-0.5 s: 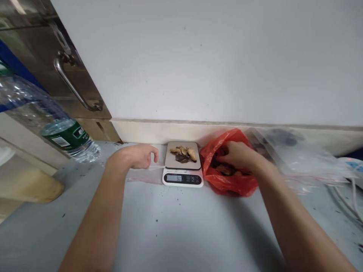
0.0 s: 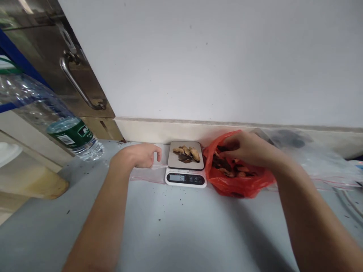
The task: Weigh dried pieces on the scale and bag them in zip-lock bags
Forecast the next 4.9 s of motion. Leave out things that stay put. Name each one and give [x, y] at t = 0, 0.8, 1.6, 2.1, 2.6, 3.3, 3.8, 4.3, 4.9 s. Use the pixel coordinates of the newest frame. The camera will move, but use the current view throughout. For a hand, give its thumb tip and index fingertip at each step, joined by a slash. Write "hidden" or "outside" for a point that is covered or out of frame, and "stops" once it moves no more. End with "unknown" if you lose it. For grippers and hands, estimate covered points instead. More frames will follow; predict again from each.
clear zip-lock bag: [149, 172] [156, 155] [155, 156] [154, 156] [156, 157] [159, 158] stops
left hand: [142, 168]/[157, 165] [148, 152]/[155, 145] [160, 165]/[160, 142] [156, 165]/[156, 145] unknown
right hand: [225, 153]/[221, 157] [181, 149]/[173, 150] [189, 156]/[188, 143] [208, 147]/[208, 145] [221, 161]/[219, 164] [219, 153]/[216, 154] [194, 150]/[193, 149] [231, 156]/[235, 161] [201, 145]/[208, 150]

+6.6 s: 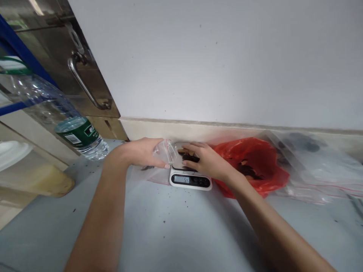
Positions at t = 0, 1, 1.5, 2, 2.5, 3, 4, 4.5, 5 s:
clear zip-lock bag: [163, 157] [167, 157] [174, 161] [183, 154] [206, 154] [212, 160] [217, 156] outside [347, 152]
portion of dried brown pieces: [189, 156] [185, 154] [181, 161] [176, 170] [208, 168] [215, 171] [207, 162] outside [347, 143]
left hand: [169, 166]/[167, 150] [180, 167]/[180, 150] [179, 173]/[180, 158] [195, 164]/[194, 136] [210, 130]/[207, 134] [214, 133]/[211, 143] [220, 138]/[215, 145] [260, 160]/[248, 172] [250, 161]/[243, 172]
right hand: [184, 161]/[178, 151] [196, 153]/[193, 147] [207, 165]/[207, 169] [211, 138]/[193, 138] [214, 140]/[227, 144] [214, 138]/[216, 146] [242, 165]/[225, 124] outside [334, 153]/[315, 151]

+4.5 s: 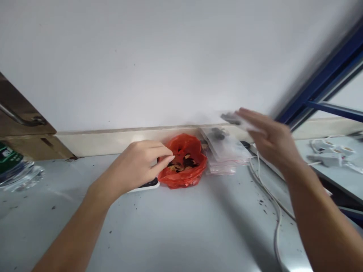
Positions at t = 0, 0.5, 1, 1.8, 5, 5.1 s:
clear zip-lock bag: [238, 120] [224, 140] [218, 137] [218, 137] hidden hidden
pile of filled zip-lock bags: [225, 150] [225, 150] [225, 150] [225, 150] [211, 150] [208, 150]
portion of dried brown pieces: [230, 119] [223, 134] [217, 133] [217, 133] hidden hidden
left hand: [169, 155]/[169, 166] [169, 157]/[169, 167] [158, 167]/[158, 169] [167, 178]/[158, 189] [190, 177]/[190, 174] [190, 179]/[190, 176]
right hand: [238, 127]/[227, 115] [218, 142]/[215, 141] [187, 183]/[187, 177] [182, 176]/[189, 173] [220, 145]/[211, 145] [210, 151]/[201, 145]

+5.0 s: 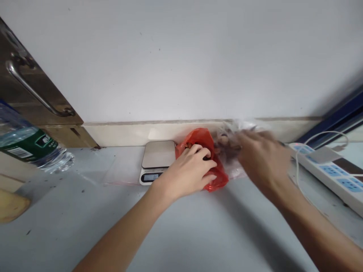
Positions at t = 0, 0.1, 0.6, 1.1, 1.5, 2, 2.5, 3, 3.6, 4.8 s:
pile of filled zip-lock bags: [238, 147] [235, 148] [239, 143] [236, 150] [234, 156] stops
portion of dried brown pieces: hidden hidden hidden hidden hidden hidden hidden [207, 144] [160, 153] [158, 152]
left hand: [214, 175]/[213, 172] [214, 177]/[212, 174] [211, 177]/[211, 172] [209, 174]/[210, 169] [179, 158]/[178, 164] [158, 164]/[161, 162] [157, 169]/[163, 164] [147, 164]/[155, 160] [145, 169]/[145, 166] [129, 169]/[133, 165]
right hand: [251, 142]/[237, 142] [237, 148]/[225, 141] [238, 144]/[231, 132] unknown

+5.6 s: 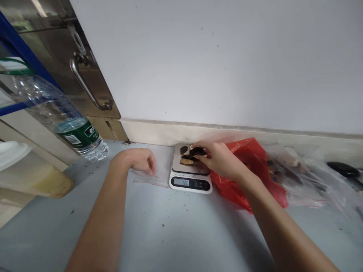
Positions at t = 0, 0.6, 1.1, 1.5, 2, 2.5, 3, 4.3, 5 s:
clear zip-lock bag: [152, 174] [152, 173] [151, 174] [152, 173] [154, 169] [167, 155] [178, 158] [169, 160] [160, 157]
left hand: [149, 175]/[151, 176] [149, 172]/[153, 171] [147, 171]/[153, 172] [151, 172]/[153, 171] [147, 165]/[155, 165] [168, 147]/[168, 142] [193, 189]/[202, 128] [174, 178]/[176, 155] [174, 168]/[172, 144]
right hand: [199, 155]/[188, 151] [196, 162]/[186, 148] [198, 165]/[195, 166] [209, 166]/[199, 165] [231, 150]/[219, 152] [180, 150]/[178, 146] [182, 152]/[190, 156] [197, 160]/[194, 162] [188, 159]/[186, 155]

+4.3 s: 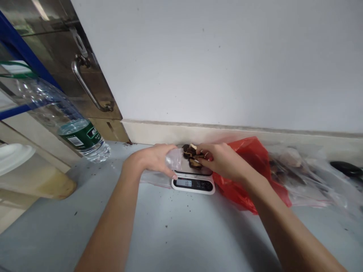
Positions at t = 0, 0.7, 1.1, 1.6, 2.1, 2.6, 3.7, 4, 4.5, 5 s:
clear zip-lock bag: [172, 161] [164, 157] [169, 159] [167, 158] [174, 154] [184, 156] [202, 173] [212, 164] [242, 157] [315, 130]
portion of dried brown pieces: [195, 155] [191, 157] [187, 155] [189, 154] [188, 145] [186, 169] [201, 186] [208, 176] [232, 169] [319, 138]
left hand: [177, 178]/[178, 155] [177, 169]/[174, 145] [180, 174]/[176, 151] [176, 170]/[172, 151] [191, 168]/[189, 144] [194, 144]/[198, 135] [205, 147]/[200, 155] [196, 142]/[193, 151] [244, 125]/[239, 140] [342, 165]/outside
right hand: [200, 160]/[196, 162] [190, 159]/[189, 155] [185, 152]/[182, 150] [190, 156]/[183, 156] [184, 154]/[182, 143] [202, 147]/[206, 151] [203, 150]/[217, 162] [236, 150]/[242, 161] [274, 157]/[321, 175] outside/[343, 115]

